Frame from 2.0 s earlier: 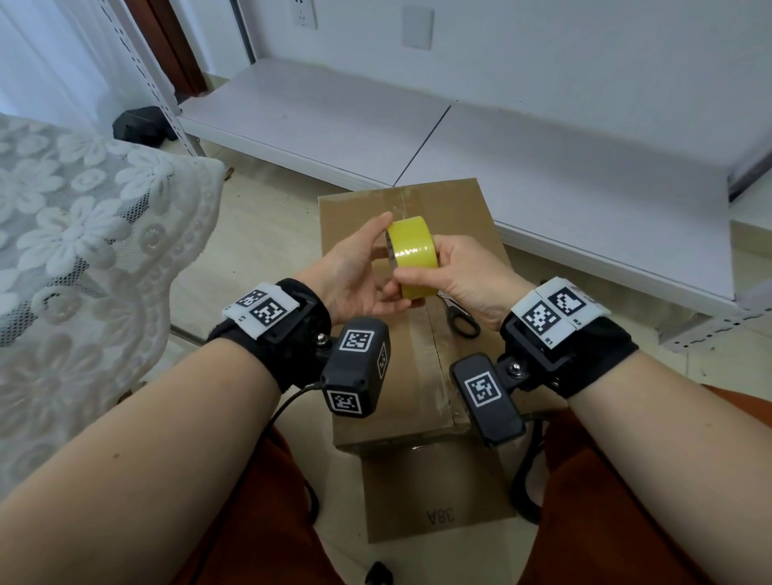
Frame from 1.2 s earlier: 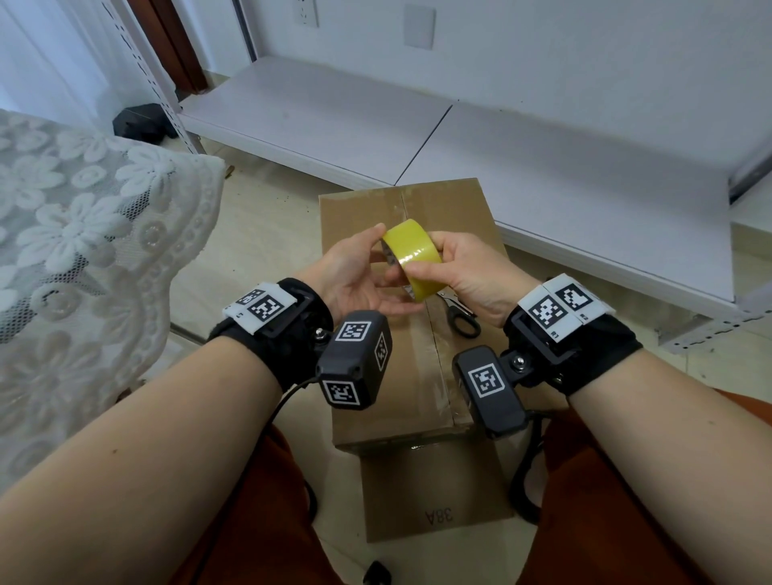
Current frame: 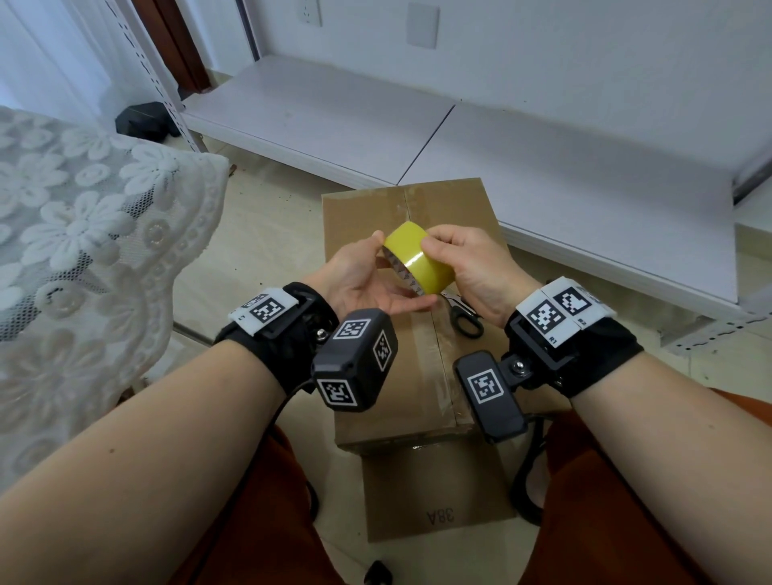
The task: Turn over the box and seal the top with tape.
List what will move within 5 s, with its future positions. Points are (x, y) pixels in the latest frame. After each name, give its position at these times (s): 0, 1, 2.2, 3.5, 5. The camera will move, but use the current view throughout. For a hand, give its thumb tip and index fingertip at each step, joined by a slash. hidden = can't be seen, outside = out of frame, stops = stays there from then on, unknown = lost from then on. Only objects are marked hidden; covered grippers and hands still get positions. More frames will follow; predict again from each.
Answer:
yellow tape roll: (417, 258) (412, 255) (417, 293) (408, 284) (403, 289)
left hand: (388, 236)/(415, 265) (382, 230)/(410, 262) (419, 263)/(405, 289) (422, 275)/(415, 280) (416, 280)/(415, 284)
right hand: (419, 242)/(410, 255) (420, 235)/(400, 257) (409, 295)/(421, 277) (431, 264)/(431, 274) (431, 274)/(438, 277)

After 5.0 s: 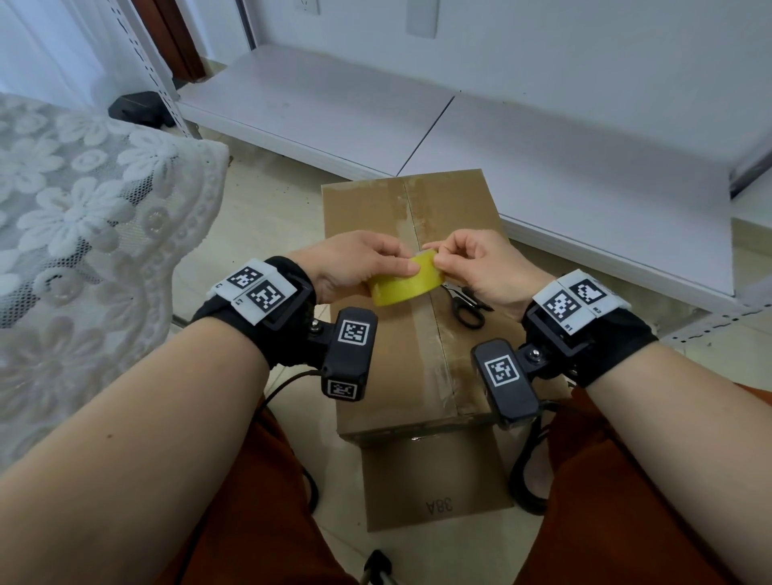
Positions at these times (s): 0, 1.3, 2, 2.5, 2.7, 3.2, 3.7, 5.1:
yellow tape roll: (405, 279) (394, 286) (399, 280) (401, 275) (403, 271) (397, 276) (448, 267) (431, 286)
left hand: (418, 270)/(418, 274) (441, 269)/(402, 269) (448, 279)/(405, 270) (444, 277)/(405, 264) (439, 271)/(407, 263) (427, 270)/(410, 263) (425, 272)/(427, 250) (416, 244)/(413, 248)
right hand: (433, 265)/(441, 267) (416, 249)/(430, 278) (423, 262)/(441, 263) (419, 254)/(434, 273) (422, 254)/(439, 270) (433, 259)/(453, 269) (443, 228)/(448, 258) (428, 235)/(430, 253)

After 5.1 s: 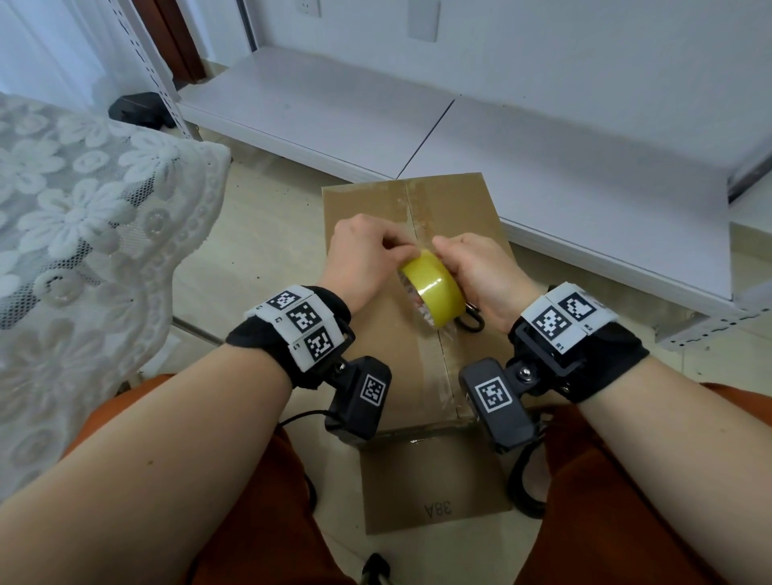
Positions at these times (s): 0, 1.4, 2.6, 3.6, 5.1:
yellow tape roll: (432, 288) (459, 244) (452, 363) (429, 399) (429, 401)
left hand: (417, 247)/(414, 251) (415, 257)/(410, 262) (366, 372)/(374, 381) (346, 417)/(346, 422) (335, 416)/(325, 423)
right hand: (429, 238)/(431, 256) (433, 265)/(431, 262) (447, 371)/(447, 369) (441, 402)/(436, 389) (452, 398)/(438, 402)

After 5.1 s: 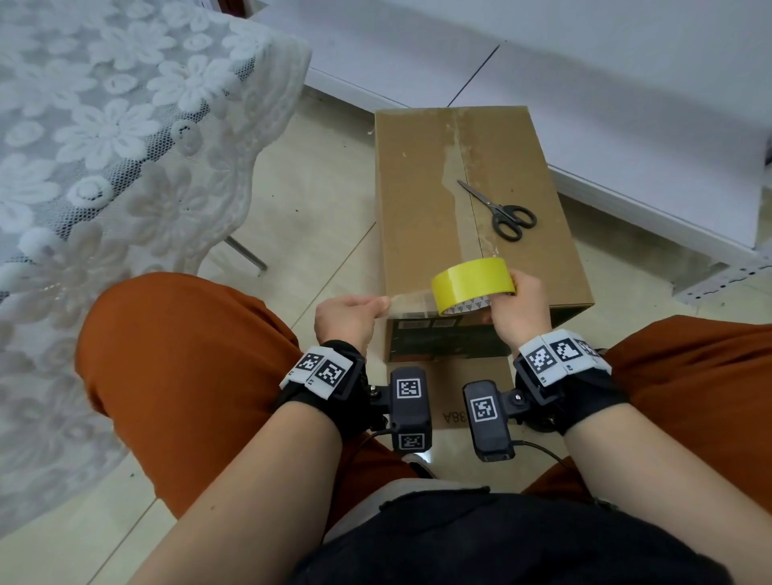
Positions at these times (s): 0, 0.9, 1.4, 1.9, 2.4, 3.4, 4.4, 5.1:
yellow tape roll: (473, 286) (465, 285) (466, 286) (467, 288) (463, 289) (475, 287) (489, 281) (487, 288)
left hand: (388, 296)/(381, 299) (383, 302)/(377, 305) (383, 303)/(379, 308) (403, 278)/(413, 273) (413, 282)/(423, 282) (424, 284)/(420, 282) (438, 292)/(431, 291) (446, 291)/(433, 290)
right hand: (493, 286)/(479, 289) (483, 285)/(473, 286) (483, 286)/(472, 285) (483, 285)/(473, 281) (487, 294)/(487, 275) (497, 288)/(489, 275) (511, 281)/(511, 264) (513, 286)/(502, 277)

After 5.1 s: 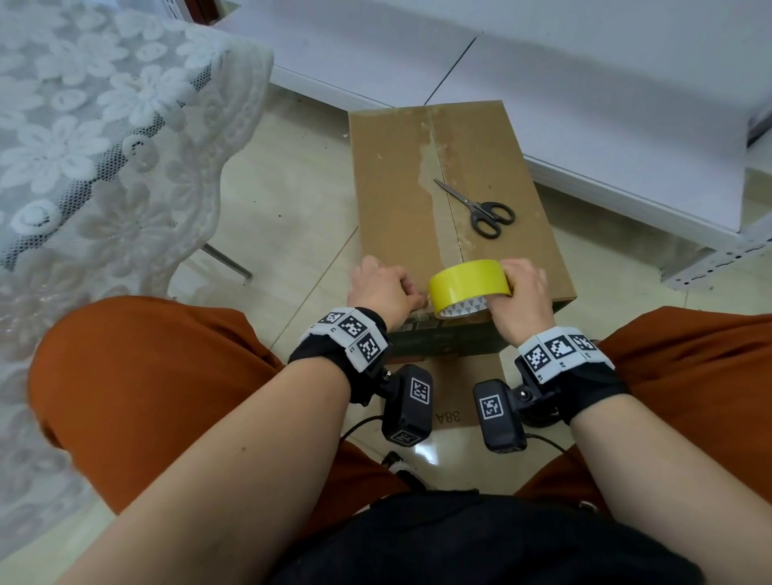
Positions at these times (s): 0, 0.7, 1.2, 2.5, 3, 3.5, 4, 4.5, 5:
yellow tape roll: (468, 288) (493, 281) (491, 284) (503, 283) (507, 283) (499, 287) (513, 282) (525, 281) (537, 283)
left hand: (426, 294)/(413, 294) (426, 295)/(416, 294) (444, 292)/(442, 290) (450, 296)/(439, 295) (451, 297)/(438, 296) (450, 285)/(456, 289) (463, 290)/(462, 289) (462, 292)/(462, 290) (481, 285)/(462, 288)
right hand: (493, 286)/(483, 277) (522, 276)/(520, 282) (510, 285)/(530, 290) (526, 280)/(522, 287) (531, 285)/(530, 288) (504, 288)/(516, 298) (530, 281)/(527, 290) (550, 276)/(543, 281) (566, 282)/(557, 284)

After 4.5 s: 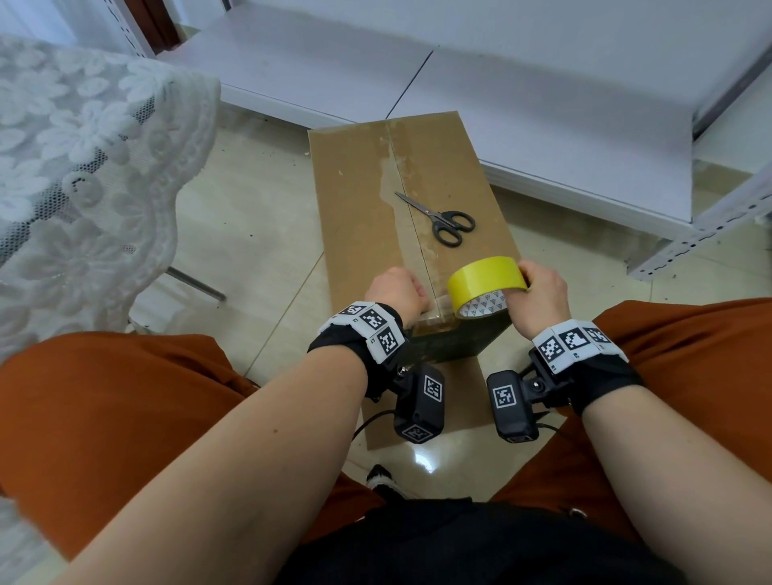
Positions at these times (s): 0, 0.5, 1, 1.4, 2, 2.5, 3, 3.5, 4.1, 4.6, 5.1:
yellow tape roll: (486, 286) (497, 288) (485, 294) (486, 292) (520, 285) (521, 289) (513, 289) (537, 286) (537, 286) (531, 290) (546, 286)
left hand: (427, 301)/(426, 299) (444, 293)/(427, 297) (435, 298)/(444, 302) (436, 298)/(443, 301) (448, 300)/(448, 300) (465, 294)/(464, 293) (463, 296)/(462, 301) (460, 297)/(471, 295) (488, 287)/(487, 291) (477, 285)/(489, 293) (487, 297)/(493, 297)
right hand: (509, 279)/(504, 285) (525, 284)/(516, 286) (497, 298)/(506, 298) (501, 291)/(499, 293) (544, 285)/(529, 289) (544, 292)/(533, 291) (525, 288)/(535, 303) (557, 291)/(544, 293) (553, 293)/(548, 292) (542, 294)/(537, 295) (554, 289)/(547, 283)

